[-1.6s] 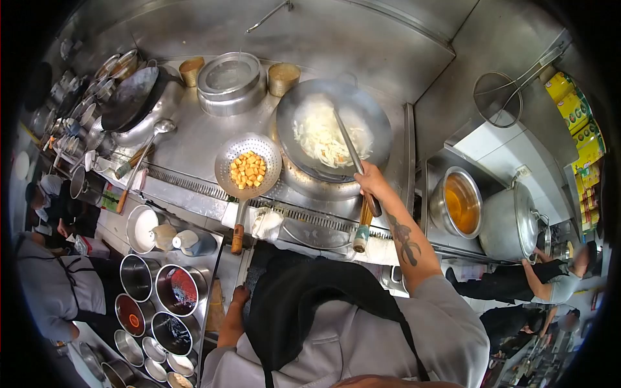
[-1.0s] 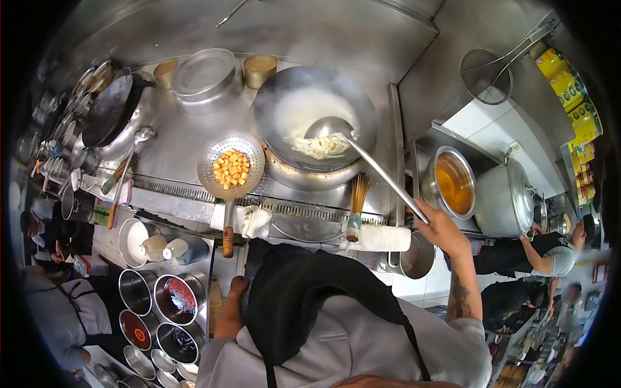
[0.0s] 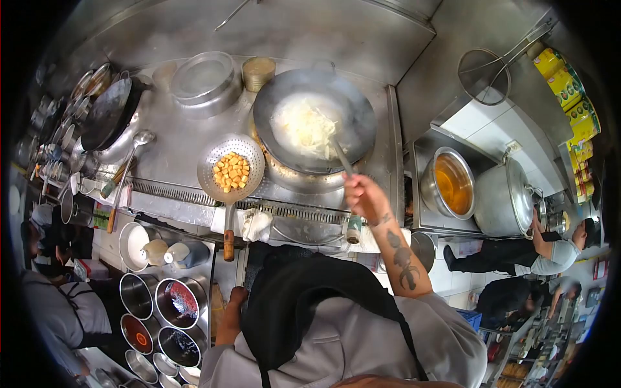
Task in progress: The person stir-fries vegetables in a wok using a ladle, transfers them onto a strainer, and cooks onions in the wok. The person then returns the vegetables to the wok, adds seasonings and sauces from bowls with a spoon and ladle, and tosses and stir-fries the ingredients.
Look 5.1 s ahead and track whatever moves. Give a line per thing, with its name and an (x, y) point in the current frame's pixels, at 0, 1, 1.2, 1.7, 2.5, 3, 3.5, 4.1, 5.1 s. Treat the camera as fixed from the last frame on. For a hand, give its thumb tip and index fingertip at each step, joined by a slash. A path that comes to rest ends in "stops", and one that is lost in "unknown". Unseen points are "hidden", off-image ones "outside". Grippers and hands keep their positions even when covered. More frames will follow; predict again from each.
long steel ladle with wooden grip: (341, 155) (336, 146) (333, 148) (334, 155) (349, 153) (369, 176) (356, 183) (358, 151) (337, 152)
pale sliced vegetables: (310, 127) (309, 132) (311, 133) (318, 134) (313, 133) (318, 124) (324, 122) (313, 126) (315, 130)
left hand: (246, 288)/(246, 292) (249, 288)/(245, 289) (248, 286)/(247, 288) (247, 288)/(244, 289) (247, 293)/(245, 295) (248, 290)/(246, 291) (252, 284)/(250, 283) (268, 263)/(263, 253) (269, 241)/(259, 218)
right hand: (356, 176)/(346, 177) (358, 197)/(356, 182) (353, 196)/(354, 180) (359, 201)/(355, 189) (377, 207)/(376, 191) (403, 227)/(402, 208) (396, 236)/(396, 217) (386, 198)/(385, 186) (357, 199)/(355, 187)

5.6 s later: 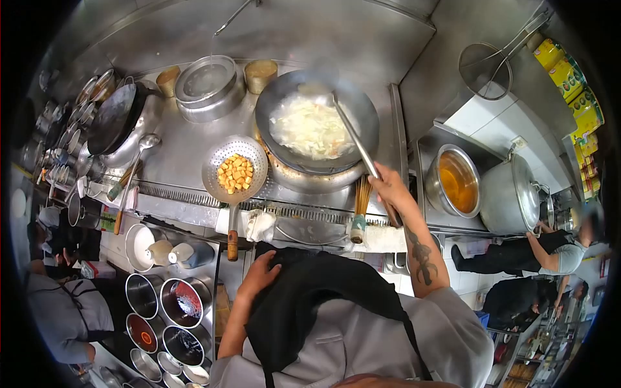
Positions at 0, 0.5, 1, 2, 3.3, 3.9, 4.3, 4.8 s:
long steel ladle with wooden grip: (351, 131) (356, 135) (342, 148) (337, 154) (345, 147) (349, 141) (360, 124) (340, 133)
left hand: (280, 267)/(274, 252) (261, 294)/(259, 294) (254, 289)/(254, 289) (241, 284)/(242, 283) (252, 298)/(252, 302) (252, 296)/(252, 299) (257, 287)/(256, 286) (267, 275)/(267, 268)
right hand: (371, 178)/(370, 167) (378, 186)/(374, 179) (367, 194)/(365, 188) (358, 171)/(345, 172) (370, 191)/(369, 176) (375, 186)/(373, 174) (379, 168)/(380, 155) (374, 179)/(372, 162)

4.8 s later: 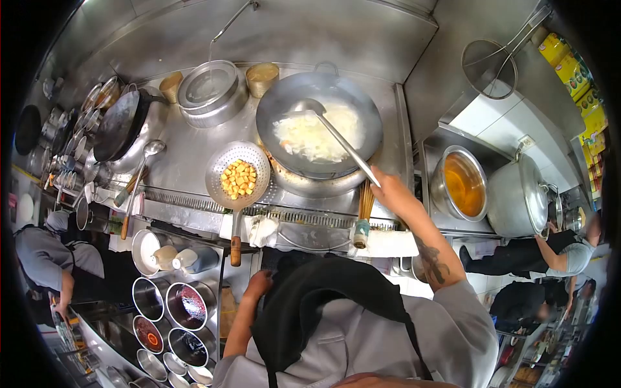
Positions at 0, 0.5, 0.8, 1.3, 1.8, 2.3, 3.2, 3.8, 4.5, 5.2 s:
long steel ladle with wooden grip: (340, 139) (352, 134) (348, 151) (365, 157) (348, 162) (322, 148) (271, 161) (348, 152) (334, 153) (264, 172)
small folded white cloth: (264, 231) (264, 231) (264, 231) (264, 231) (264, 231) (264, 231) (264, 231) (261, 234) (259, 255) (254, 265)
pale sliced vegetables: (312, 135) (315, 133) (313, 140) (317, 129) (298, 139) (272, 135) (281, 144) (305, 134) (297, 138) (228, 179)
left hand: (271, 280)/(271, 273) (271, 254)/(270, 244) (263, 245)/(255, 231) (260, 240)/(246, 223) (268, 249)/(252, 230) (265, 253)/(249, 236) (267, 243)/(248, 223) (262, 239)/(261, 225) (265, 253)/(265, 242) (256, 260)/(260, 252)
right hand: (375, 184)/(373, 167) (375, 182)/(376, 166) (378, 193)/(378, 177) (366, 183)/(367, 182) (376, 180)/(363, 180) (372, 175)/(346, 174) (307, 214)/(306, 192) (351, 178)/(350, 178) (369, 169)/(351, 171) (319, 189)/(295, 194)

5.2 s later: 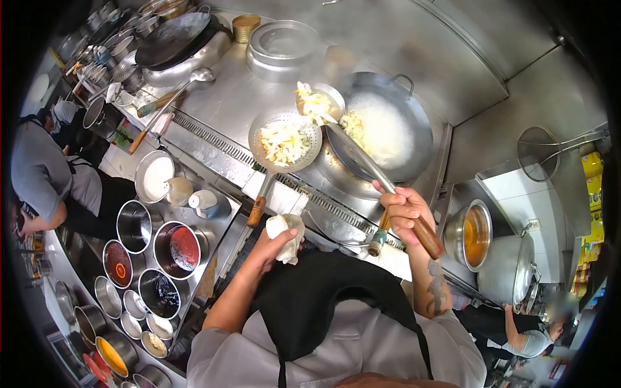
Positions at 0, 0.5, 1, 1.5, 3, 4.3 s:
long steel ladle with wooden grip: (356, 150) (362, 143) (410, 179) (452, 183) (412, 148) (396, 114)
large black wok: (379, 127) (379, 127) (380, 129) (383, 134) (371, 141) (366, 131)
small folded white cloth: (286, 235) (282, 233) (362, 174) (361, 182) (331, 208) (323, 204)
pale sliced vegetables: (287, 139) (286, 141) (286, 141) (286, 141) (301, 144) (292, 144)
left hand: (296, 231)/(297, 224) (273, 216)/(294, 224) (361, 154)/(370, 166) (372, 178)/(370, 178) (339, 203)/(343, 206) (332, 196)/(339, 201)
right hand: (401, 190)/(378, 184) (377, 216)/(381, 193) (416, 240)/(423, 222) (442, 248)/(450, 235) (443, 225)/(447, 196) (453, 181)/(440, 142)

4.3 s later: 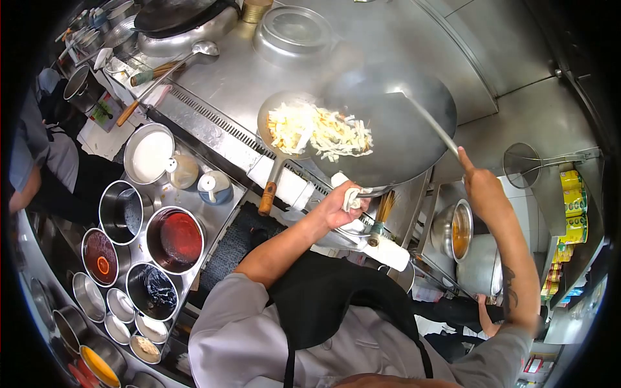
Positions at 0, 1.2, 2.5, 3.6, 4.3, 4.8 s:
long steel ladle with wooden grip: (430, 119) (382, 147) (395, 150) (392, 164) (403, 180) (394, 170)
large black wok: (382, 127) (396, 129) (403, 123) (407, 140) (418, 153) (409, 150)
small folded white cloth: (347, 193) (359, 187) (359, 177) (357, 196) (367, 194) (366, 194)
pale sliced vegetables: (316, 131) (308, 124) (301, 122) (296, 126) stops
left hand: (359, 185)/(366, 191) (369, 181)/(373, 188) (369, 171)/(374, 179) (368, 193)/(371, 201) (379, 190)/(382, 195) (378, 190)/(381, 197)
right hand: (471, 181)/(464, 149) (391, 186)/(392, 173) (398, 202)/(398, 181) (395, 214)/(391, 199) (416, 235)/(406, 224) (396, 218)/(389, 207)

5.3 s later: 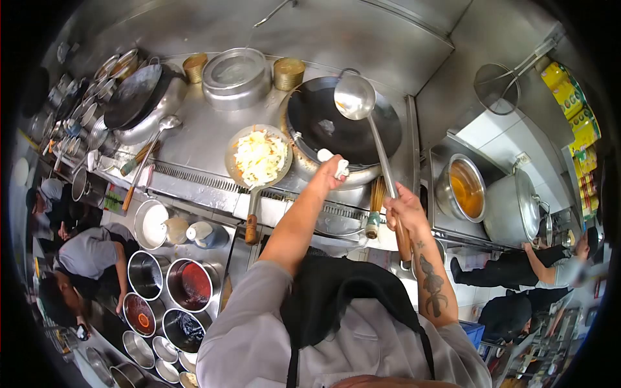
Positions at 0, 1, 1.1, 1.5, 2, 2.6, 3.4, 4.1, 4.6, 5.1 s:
long steel ladle with wooden grip: (378, 144) (409, 164) (406, 162) (414, 174) (438, 158) (345, 142) (310, 151) (413, 174) (487, 207) (482, 219)
large black wok: (343, 121) (337, 120) (339, 118) (353, 131) (354, 137) (345, 121) stops
small folded white cloth: (336, 165) (321, 178) (322, 183) (331, 200) (337, 185) (335, 163) (292, 207) stops
left hand: (344, 158)/(343, 161) (335, 181)/(330, 175) (335, 187)/(325, 176) (338, 204)/(324, 189) (344, 180)/(343, 182) (339, 151)/(341, 155) (292, 214)/(280, 202) (310, 227)/(297, 208) (371, 269)/(371, 249) (369, 272)/(368, 249)
right hand: (387, 200)/(384, 183) (412, 210)/(409, 193) (410, 210)/(405, 192) (417, 219)/(411, 204) (434, 222)/(435, 201) (369, 209)/(365, 185) (351, 203)/(350, 179) (421, 217)/(418, 205) (480, 252)/(479, 242) (474, 260)/(474, 250)

